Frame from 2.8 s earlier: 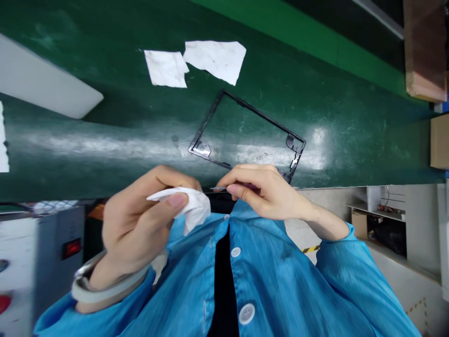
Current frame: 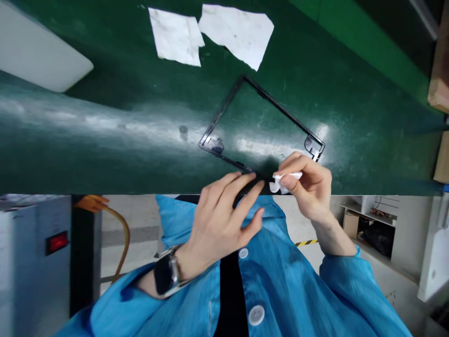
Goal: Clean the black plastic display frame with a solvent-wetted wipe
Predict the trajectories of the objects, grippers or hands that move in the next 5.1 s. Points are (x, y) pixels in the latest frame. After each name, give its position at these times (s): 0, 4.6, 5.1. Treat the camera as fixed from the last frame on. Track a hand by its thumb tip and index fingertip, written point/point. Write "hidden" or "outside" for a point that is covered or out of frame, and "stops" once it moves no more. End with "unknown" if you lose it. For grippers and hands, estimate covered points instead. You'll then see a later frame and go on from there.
black plastic display frame: (263, 140) hidden (223, 199)
crumpled white wipe: (282, 182) hidden (244, 161)
right hand: (273, 179)/(271, 179) (243, 145)/(234, 161) (263, 151)/(251, 160)

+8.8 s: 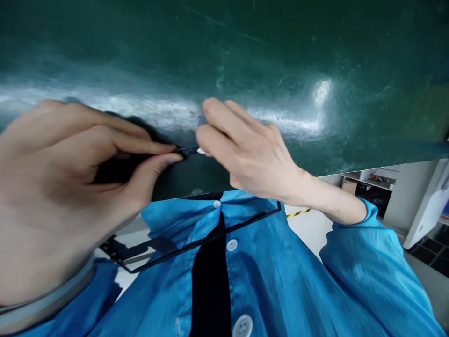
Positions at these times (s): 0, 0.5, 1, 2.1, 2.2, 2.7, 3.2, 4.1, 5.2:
crumpled white wipe: (201, 151) (220, 127) (204, 137) (202, 135) (216, 115) (218, 109) (209, 123) (228, 170) (195, 183)
right hand: (213, 122)/(200, 142) (239, 122)/(223, 133) (229, 124)/(214, 141) (231, 111)/(211, 125) (231, 109)/(214, 123) (240, 111)/(223, 121) (241, 110)/(218, 117) (200, 179)/(215, 151) (206, 187)/(200, 150)

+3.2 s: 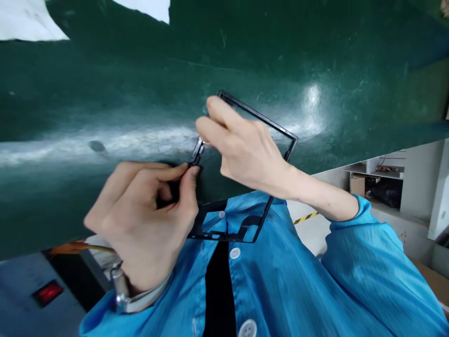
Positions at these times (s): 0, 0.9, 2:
crumpled white wipe: (202, 141) (217, 179) (189, 193)
left hand: (195, 171)/(188, 172) (205, 178)/(200, 170) (174, 179)/(170, 170)
right hand: (227, 126)/(210, 135) (188, 187)/(205, 164) (196, 193)/(190, 165)

